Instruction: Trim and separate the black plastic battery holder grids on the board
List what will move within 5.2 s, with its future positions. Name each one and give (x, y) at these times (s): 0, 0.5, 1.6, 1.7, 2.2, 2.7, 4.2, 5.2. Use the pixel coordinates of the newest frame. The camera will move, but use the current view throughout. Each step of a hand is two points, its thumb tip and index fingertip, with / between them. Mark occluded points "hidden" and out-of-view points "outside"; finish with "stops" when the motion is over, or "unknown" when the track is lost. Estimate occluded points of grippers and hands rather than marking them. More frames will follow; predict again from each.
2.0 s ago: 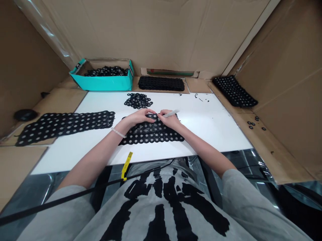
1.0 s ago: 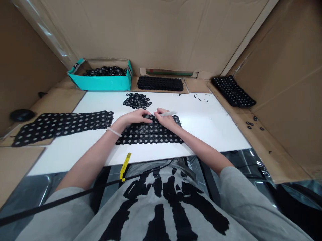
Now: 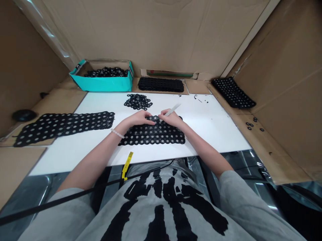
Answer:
white pen-shaped trimming knife: (171, 111) (172, 112) (170, 112) (169, 113) (169, 114) (169, 114) (166, 116) (167, 113)
left hand: (156, 124)/(151, 123) (156, 123)/(151, 125) (155, 121)/(152, 120) (155, 120)/(152, 121) (154, 125)/(152, 121) (154, 125)/(155, 117) (154, 120)/(151, 122) (153, 124)/(155, 119)

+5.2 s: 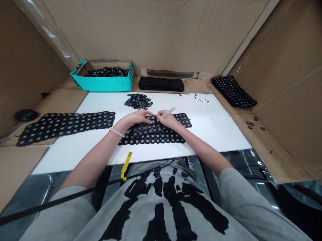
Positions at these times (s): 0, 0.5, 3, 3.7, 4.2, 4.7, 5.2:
left hand: (153, 123)/(155, 118) (150, 121)/(148, 121) (150, 123)/(149, 120) (150, 122)/(151, 116) (152, 121)/(149, 119) stops

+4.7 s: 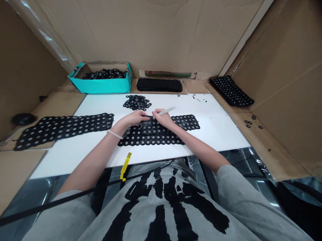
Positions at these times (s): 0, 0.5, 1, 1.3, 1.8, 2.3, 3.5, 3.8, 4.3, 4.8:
white pen-shaped trimming knife: (166, 111) (167, 112) (162, 117) (164, 113) (161, 110) (159, 114) (157, 115) (156, 115) (180, 100) (187, 93)
black plastic ring grid sheet: (156, 125) (157, 125) (157, 127) (158, 125) (158, 126) (162, 125) (165, 124) (167, 124) (162, 116) (153, 113)
left hand: (152, 120)/(148, 121) (150, 125)/(149, 120) (151, 125)/(151, 120) (151, 122)/(148, 119) (149, 120)/(143, 120) (149, 122)/(143, 121) (147, 121)/(146, 116) (147, 120)/(147, 115) (152, 119)/(151, 114) (158, 119)/(153, 107)
right hand: (153, 113)/(157, 118) (153, 114)/(158, 119) (150, 117)/(155, 121) (153, 115)/(158, 120) (149, 111)/(155, 117) (148, 112)/(154, 118) (147, 113)/(152, 119) (147, 113)/(152, 118) (158, 92)/(163, 103) (164, 95)/(163, 99)

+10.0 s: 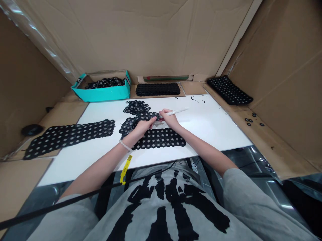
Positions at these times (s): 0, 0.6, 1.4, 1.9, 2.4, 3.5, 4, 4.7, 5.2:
white pen-shaped trimming knife: (175, 112) (174, 111) (174, 111) (175, 110) (171, 114) (168, 117) (176, 111) (173, 111) (173, 112)
left hand: (157, 117)/(152, 126) (156, 115)/(155, 119) (156, 118)/(155, 117) (153, 113)/(153, 117) (155, 117)/(154, 120) (156, 119)/(152, 124) (157, 119)/(153, 121) (150, 113)/(151, 112) (155, 116)/(153, 122)

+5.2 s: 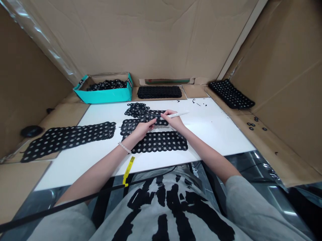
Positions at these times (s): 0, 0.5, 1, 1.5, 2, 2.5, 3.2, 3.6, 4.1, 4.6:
white pen-shaped trimming knife: (176, 115) (172, 119) (173, 117) (175, 117) (178, 114) (176, 116) (169, 120) (176, 115) (170, 119) (177, 113)
left hand: (157, 119)/(154, 125) (157, 119)/(155, 122) (155, 116)/(154, 119) (158, 122)/(153, 126) (159, 122)/(154, 128) (156, 119)/(156, 122) (156, 119)/(155, 122) (158, 120)/(154, 128) (158, 121)/(151, 128) (153, 114)/(152, 116)

